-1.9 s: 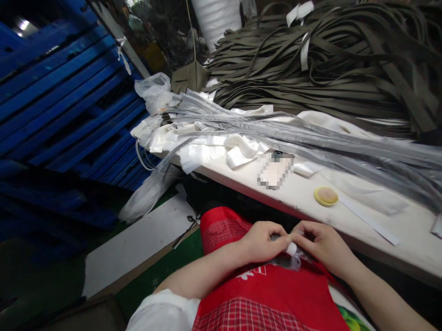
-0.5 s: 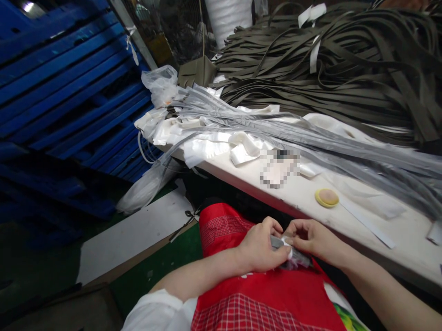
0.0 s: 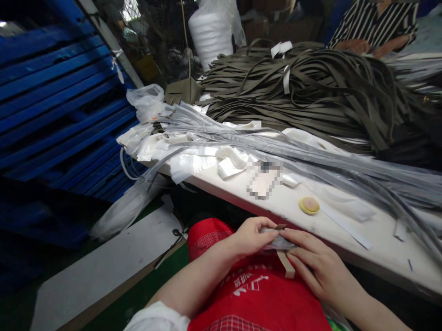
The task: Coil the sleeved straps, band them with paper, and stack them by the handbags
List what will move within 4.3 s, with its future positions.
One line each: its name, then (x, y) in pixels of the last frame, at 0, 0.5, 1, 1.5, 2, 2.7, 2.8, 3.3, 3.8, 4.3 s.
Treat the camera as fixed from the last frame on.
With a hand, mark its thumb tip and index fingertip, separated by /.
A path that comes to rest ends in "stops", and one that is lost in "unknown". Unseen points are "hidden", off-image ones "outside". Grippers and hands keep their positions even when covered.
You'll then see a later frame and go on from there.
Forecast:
olive strap in clear plastic sleeve: (280, 243) (276, 251) (276, 251) (281, 257) (279, 247) (273, 233) (274, 235) (287, 226) (302, 234) (301, 235)
white paper strip: (285, 260) (287, 252) (285, 254) (286, 260) (287, 249) (278, 227) (277, 227) (286, 223) (300, 232) (301, 233)
left hand: (284, 234)/(279, 233) (283, 239)/(280, 240) (287, 260)/(285, 250) (293, 279)/(284, 252) (294, 261)/(286, 246) (287, 233)/(289, 227) (286, 229)/(289, 225) (292, 222)/(288, 216) (308, 232)/(305, 228) (309, 236)/(305, 227)
right hand: (293, 260)/(283, 260) (294, 254)/(283, 251) (285, 246)/(292, 250) (285, 248)/(283, 252) (290, 242)/(287, 245) (294, 242)/(278, 227) (294, 241)/(278, 226) outside outside outside

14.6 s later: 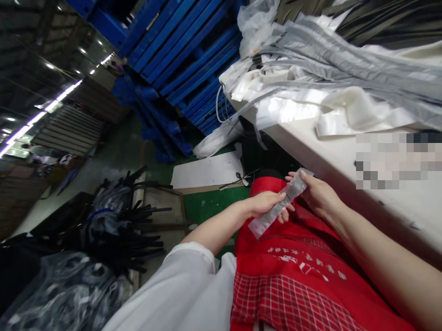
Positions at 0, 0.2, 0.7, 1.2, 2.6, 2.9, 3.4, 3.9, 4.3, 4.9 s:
olive strap in clear plastic sleeve: (280, 204) (297, 203) (301, 205) (311, 200) (305, 197) (335, 181) (327, 190) (294, 176) (308, 176) (264, 163)
left hand: (288, 193)/(294, 212) (308, 191)/(314, 213) (323, 187)/(320, 210) (307, 208)/(303, 222) (311, 152)/(322, 153) (319, 185)/(304, 203) (328, 202)/(310, 188) (296, 148)/(308, 144) (296, 172)/(270, 189) (262, 134)/(269, 166)
right hand: (298, 174)/(291, 175) (321, 174)/(310, 175) (318, 183)/(303, 186) (332, 180)/(317, 184) (298, 247)/(292, 255) (364, 194)/(364, 172) (351, 204)/(336, 211) (304, 221)/(292, 224) (342, 200)/(330, 199) (302, 200)/(299, 177)

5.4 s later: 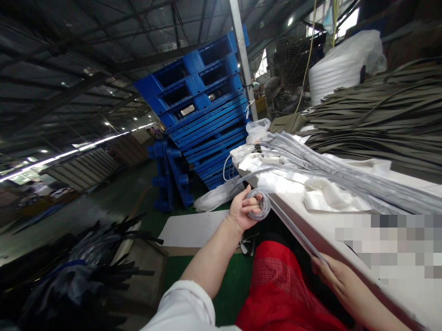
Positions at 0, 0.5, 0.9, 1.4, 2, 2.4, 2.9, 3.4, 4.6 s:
olive strap in clear plastic sleeve: (258, 205) (304, 241) (295, 260) (333, 253) outside outside outside outside outside
left hand: (249, 186)/(259, 196) (322, 258)/(310, 258) (305, 249)/(286, 270) (332, 242)/(343, 245) outside/(410, 314) (407, 319)/outside (368, 299)/(368, 313) (367, 302)/(360, 312) (356, 299)/(368, 315)
right hand: (312, 259)/(318, 276) (328, 258)/(326, 271) (324, 284)/(333, 299) (347, 257)/(335, 280) outside/(378, 326) outside outside outside outside

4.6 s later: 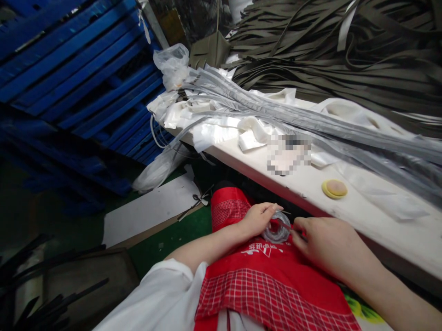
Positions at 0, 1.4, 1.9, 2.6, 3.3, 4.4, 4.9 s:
olive strap in clear plastic sleeve: (276, 227) (285, 236) (288, 229) (291, 230) (327, 231) (342, 236) (343, 237)
white paper strip: (294, 230) (292, 219) (292, 215) (293, 221) (339, 231) (345, 235) (347, 236)
left hand: (277, 206)/(283, 210) (292, 221)/(296, 227) (291, 216)/(291, 228) (298, 223)/(291, 212) (350, 224)/(339, 229) (360, 233)/(343, 231) (360, 234)/(345, 234)
right hand: (292, 231)/(300, 238) (285, 203)/(284, 214) (294, 203)/(289, 209) (293, 219)/(293, 221) (342, 248)/(360, 218) outside outside

